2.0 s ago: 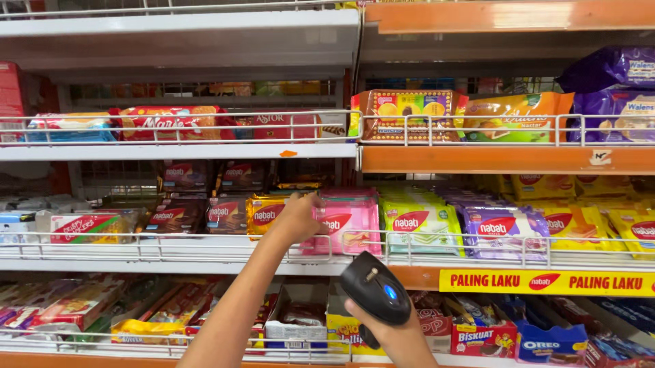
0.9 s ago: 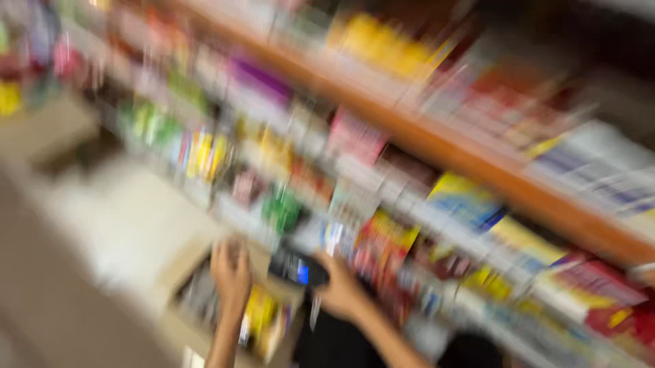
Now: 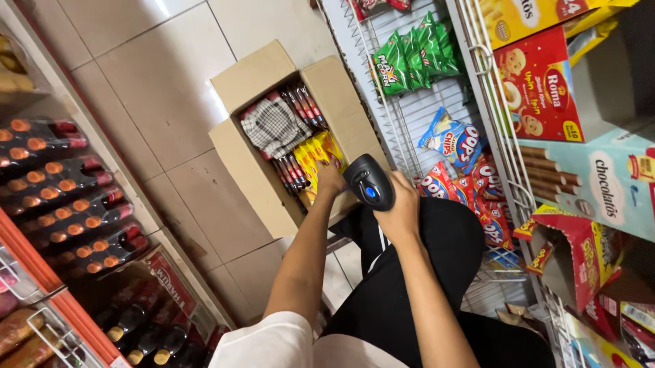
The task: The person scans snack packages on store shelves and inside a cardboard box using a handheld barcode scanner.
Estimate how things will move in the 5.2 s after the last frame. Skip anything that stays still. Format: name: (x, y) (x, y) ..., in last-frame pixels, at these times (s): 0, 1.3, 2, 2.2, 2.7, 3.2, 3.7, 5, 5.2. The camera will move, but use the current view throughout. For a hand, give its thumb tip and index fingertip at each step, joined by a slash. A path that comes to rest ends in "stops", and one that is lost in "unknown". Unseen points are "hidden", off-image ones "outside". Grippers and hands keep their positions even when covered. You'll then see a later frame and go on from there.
black handheld barcode scanner: (369, 183) (436, 329) outside outside outside outside hidden hidden hidden
yellow Nabati wafer pack: (324, 151) (350, 227) outside outside outside hidden hidden hidden hidden
left hand: (347, 173)/(334, 156) (327, 211)/(385, 212) (510, 346)/(531, 348) outside/(571, 366) outside unknown
right hand: (371, 192)/(375, 177) (442, 346)/(457, 327) outside outside outside unknown

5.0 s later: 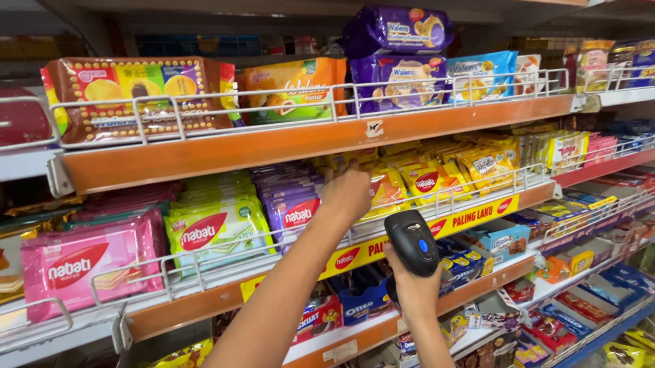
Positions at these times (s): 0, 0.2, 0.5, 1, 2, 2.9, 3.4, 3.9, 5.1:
black handheld barcode scanner: (411, 243) (387, 268) outside outside outside outside outside outside outside
yellow Nabati wafer pack: hidden hidden hidden hidden outside outside outside outside (319, 348)
left hand: (364, 195)/(368, 181) (338, 222)/(338, 205) (162, 359)/(164, 332) outside outside unknown
right hand: (387, 247)/(397, 238) (364, 276)/(374, 262) outside outside outside outside outside outside outside/(398, 351)

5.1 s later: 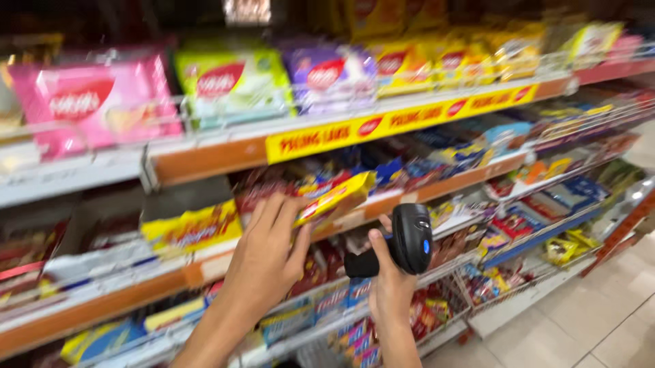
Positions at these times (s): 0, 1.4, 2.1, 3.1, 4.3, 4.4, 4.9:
black handheld barcode scanner: (408, 239) (437, 171) outside outside outside outside outside
yellow Nabati wafer pack: (336, 199) (411, 70) hidden hidden hidden hidden hidden
left hand: (309, 230)/(309, 206) (394, 68)/(393, 54) outside outside outside outside outside
right hand: (371, 238)/(395, 217) (408, 171)/(421, 162) outside outside outside outside outside

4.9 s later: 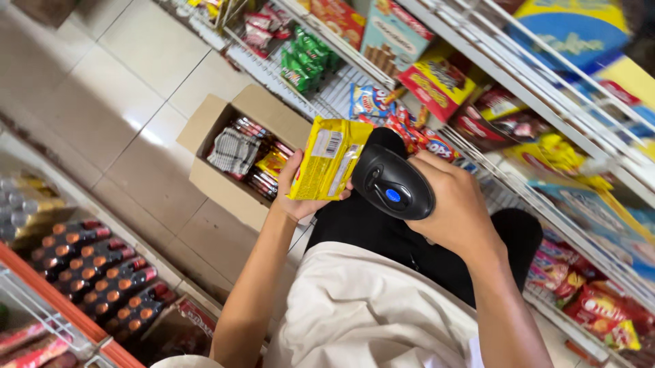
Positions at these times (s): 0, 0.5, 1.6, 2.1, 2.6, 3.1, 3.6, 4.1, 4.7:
black handheld barcode scanner: (392, 183) (538, 214) hidden hidden hidden hidden outside (336, 141) (284, 147)
yellow Nabati wafer pack: (330, 159) (496, 204) hidden hidden hidden hidden hidden hidden hidden
left hand: (294, 149)/(341, 150) (472, 239)/(478, 165) unknown
right hand: (404, 202)/(406, 178) (478, 214)/(511, 187) unknown

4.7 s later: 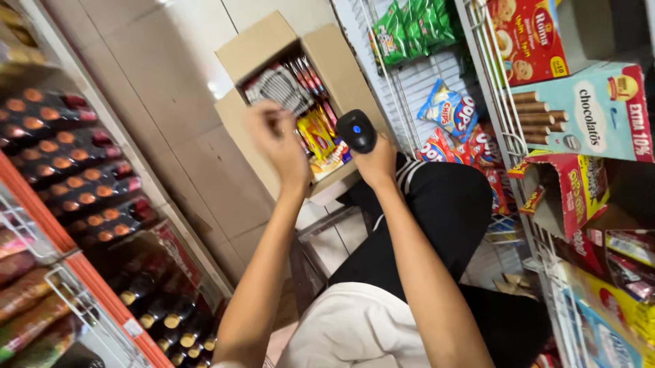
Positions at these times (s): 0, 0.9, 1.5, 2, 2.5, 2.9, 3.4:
black handheld barcode scanner: (356, 132) (350, 133) (372, 132) (478, 252) (597, 334) outside outside
yellow Nabati wafer pack: (316, 134) (316, 131) (324, 140) (390, 160) (501, 267) outside hidden
left hand: (289, 121)/(281, 116) (319, 144)/(317, 141) (313, 131)/(323, 129) (362, 154)/(420, 182) (492, 271)/(499, 241) outside unknown
right hand: (350, 145)/(360, 134) (352, 148)/(355, 141) (353, 151)/(351, 144) (479, 272)/(492, 249) (540, 318)/(569, 305) outside outside

